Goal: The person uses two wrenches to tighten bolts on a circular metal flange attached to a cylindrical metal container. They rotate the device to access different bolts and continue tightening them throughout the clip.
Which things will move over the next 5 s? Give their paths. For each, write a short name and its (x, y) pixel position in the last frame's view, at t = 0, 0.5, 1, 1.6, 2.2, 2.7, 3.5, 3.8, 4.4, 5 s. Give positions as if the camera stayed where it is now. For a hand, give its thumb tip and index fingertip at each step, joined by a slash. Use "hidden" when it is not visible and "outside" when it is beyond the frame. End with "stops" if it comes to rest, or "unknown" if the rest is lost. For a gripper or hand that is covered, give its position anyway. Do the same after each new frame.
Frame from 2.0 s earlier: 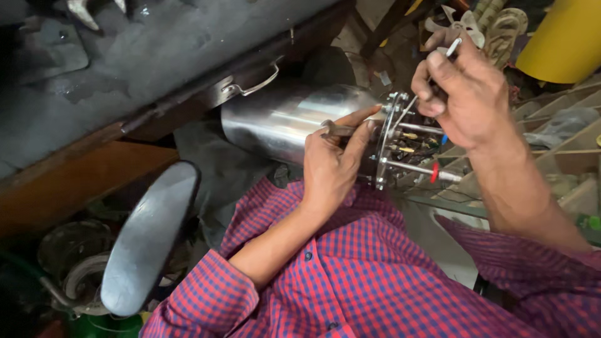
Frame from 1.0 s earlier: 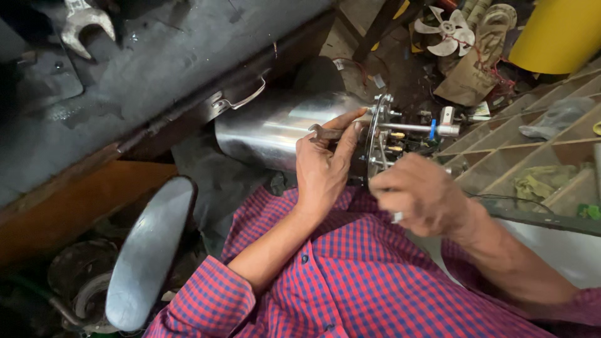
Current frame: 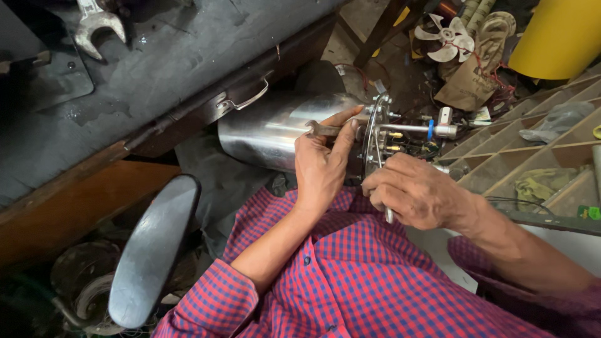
long silver combination wrench: (382, 174) (379, 155) (393, 89) (419, 95) (379, 165) (376, 170) (396, 92) (395, 79) (410, 157) (381, 164)
right hand: (378, 202)/(382, 198) (372, 167)/(368, 155) (396, 66)/(391, 56) (419, 84)/(426, 71) (376, 203)/(374, 200) (377, 199)/(375, 192) (388, 78)/(401, 49) (393, 62)/(400, 44) (402, 148)/(416, 146) (381, 187)/(382, 181)

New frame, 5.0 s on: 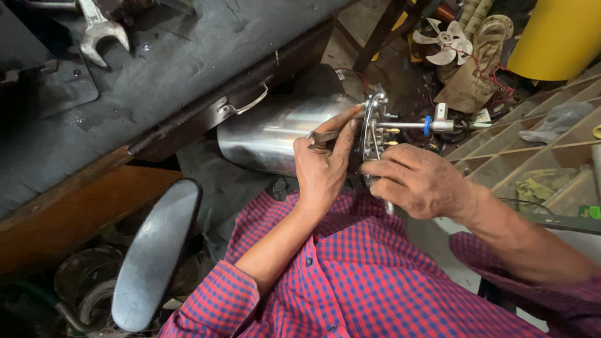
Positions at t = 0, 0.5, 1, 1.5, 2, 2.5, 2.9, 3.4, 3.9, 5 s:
short dark open-ended wrench: (331, 135) (329, 135) (326, 133) (330, 136) (332, 133) (333, 136) (327, 140) (316, 154) (306, 165) (322, 160)
long silver combination wrench: (380, 166) (379, 167) (373, 158) (394, 93) (389, 90) (396, 81) (418, 76) (424, 161) (421, 160) (417, 158)
left hand: (352, 123)/(356, 106) (351, 123)/(355, 107) (347, 123)/(349, 102) (351, 125)/(356, 104) (353, 119)/(356, 99) (354, 124)/(357, 103) (349, 128)/(353, 110) (339, 143)/(349, 125) (322, 155)/(328, 136) (337, 156)/(345, 138)
right hand: (380, 189)/(381, 183) (382, 188)/(377, 178) (373, 178)/(367, 184) (385, 75)/(395, 69) (382, 61)/(387, 48) (398, 40)/(400, 39) (426, 30)/(418, 18) (403, 201)/(410, 150) (402, 173)/(404, 144) (398, 166)/(400, 139)

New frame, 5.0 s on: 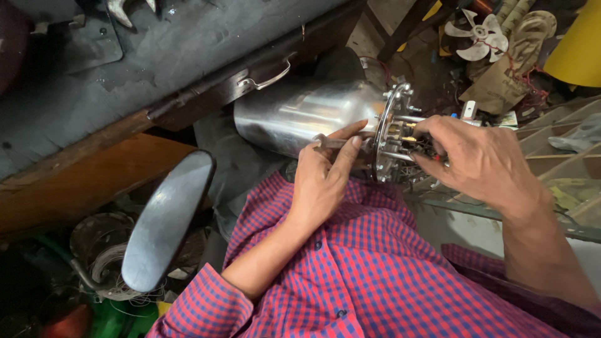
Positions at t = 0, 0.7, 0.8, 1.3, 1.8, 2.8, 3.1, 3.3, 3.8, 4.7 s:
short dark open-ended wrench: (340, 144) (333, 144) (327, 143) (336, 139) (343, 145) (343, 144) (345, 142) (344, 141) (346, 138) (348, 137)
long silver combination wrench: (439, 152) (429, 141) (427, 139) (420, 131) (461, 146) (377, 172) (406, 81) (423, 62) (401, 169) (403, 79)
left hand: (357, 140)/(367, 123) (351, 138)/(360, 121) (344, 135)/(355, 121) (354, 136)/(359, 118) (352, 139)/(365, 125) (355, 137)/(363, 117) (356, 136)/(364, 114) (357, 136)/(364, 113) (356, 135)/(365, 114) (357, 135)/(364, 109)
right hand: (418, 159)/(424, 130) (396, 155)/(402, 129) (395, 151)/(400, 126) (420, 123)/(407, 111) (484, 140)/(499, 129) (380, 214)/(372, 210) (404, 70)/(401, 66) (423, 34)/(411, 35) (402, 186)/(403, 179) (401, 72)/(397, 63)

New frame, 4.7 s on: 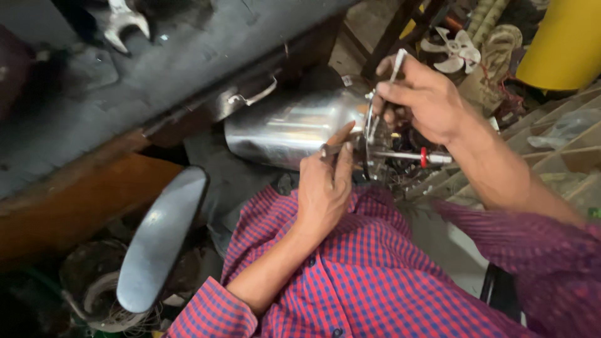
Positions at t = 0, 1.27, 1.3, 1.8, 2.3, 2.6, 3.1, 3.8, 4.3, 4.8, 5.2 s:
long silver combination wrench: (388, 92) (414, 81) (429, 74) (397, 171) (383, 182) (383, 180) (392, 95) (393, 178) (389, 179) (390, 169) (402, 105)
left hand: (347, 145)/(352, 121) (354, 140)/(358, 116) (353, 140)/(358, 118) (357, 140)/(360, 116) (355, 140)/(359, 117) (356, 142)/(360, 117) (357, 143)/(361, 117) (359, 142)/(363, 116) (359, 143)/(362, 118) (360, 138)/(366, 113) (360, 140)/(366, 113)
right hand: (385, 85)/(381, 77) (410, 70)/(428, 22) (420, 63)/(446, 11) (387, 188)/(397, 202) (395, 229)/(401, 226) (393, 219)/(378, 220) (395, 66)/(388, 58) (395, 213)/(394, 215) (400, 219)/(397, 214) (387, 186)/(381, 184) (400, 91)/(405, 71)

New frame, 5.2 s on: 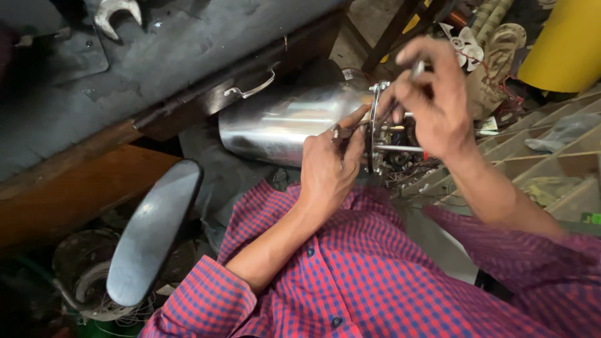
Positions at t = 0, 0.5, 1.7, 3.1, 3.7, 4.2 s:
steel cylindrical container with flange: (303, 126) (303, 124) (303, 124) (302, 127) (304, 125) (319, 133)
short dark open-ended wrench: (347, 132) (351, 136) (349, 133) (344, 134) (342, 128) (246, 143)
long silver combination wrench: (402, 96) (424, 94) (390, 164) (395, 126) (452, 118) (442, 154)
left hand: (359, 132)/(366, 105) (365, 130)/(371, 103) (362, 130)/(367, 103) (357, 133)/(365, 107) (357, 127)/(361, 104) (258, 136)/(265, 121)
right hand: (400, 82)/(406, 61) (434, 77)/(444, 57) (398, 203)/(397, 196) (373, 126)/(384, 103) (437, 136)/(445, 104) (414, 166)/(429, 154)

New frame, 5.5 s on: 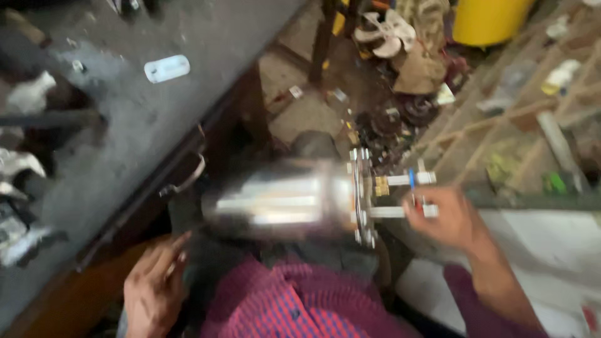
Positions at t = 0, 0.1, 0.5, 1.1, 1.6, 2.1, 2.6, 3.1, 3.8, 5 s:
steel cylindrical container with flange: (293, 199) (291, 179) (301, 151) (303, 156) (300, 160) (298, 158) (300, 161) (300, 156) (299, 155) (301, 163)
short dark open-ended wrench: (177, 260) (179, 262) (288, 175) (326, 158) (326, 152) (322, 161) (329, 157) (335, 160) (334, 161) (342, 162)
long silver combination wrench: (419, 201) (415, 173) (419, 157) (419, 163) (416, 156) (412, 158) (416, 164) (435, 184) (373, 202) (377, 209)
left hand: (180, 258)/(183, 241) (192, 243)/(197, 224) (299, 171)/(307, 150) (336, 155)/(341, 143) (335, 145)/(344, 138) (332, 151)/(345, 142) (344, 151)/(346, 145) (339, 157)/(350, 148) (342, 157)/(354, 154) (352, 160)/(362, 153)
right hand: (405, 205)/(407, 205) (402, 182)/(403, 184) (406, 163)/(399, 172) (406, 166)/(410, 190) (403, 159)/(404, 179) (401, 161)/(402, 184) (405, 163)/(396, 167) (444, 182)/(449, 174) (374, 211)/(370, 210) (382, 235)/(374, 230)

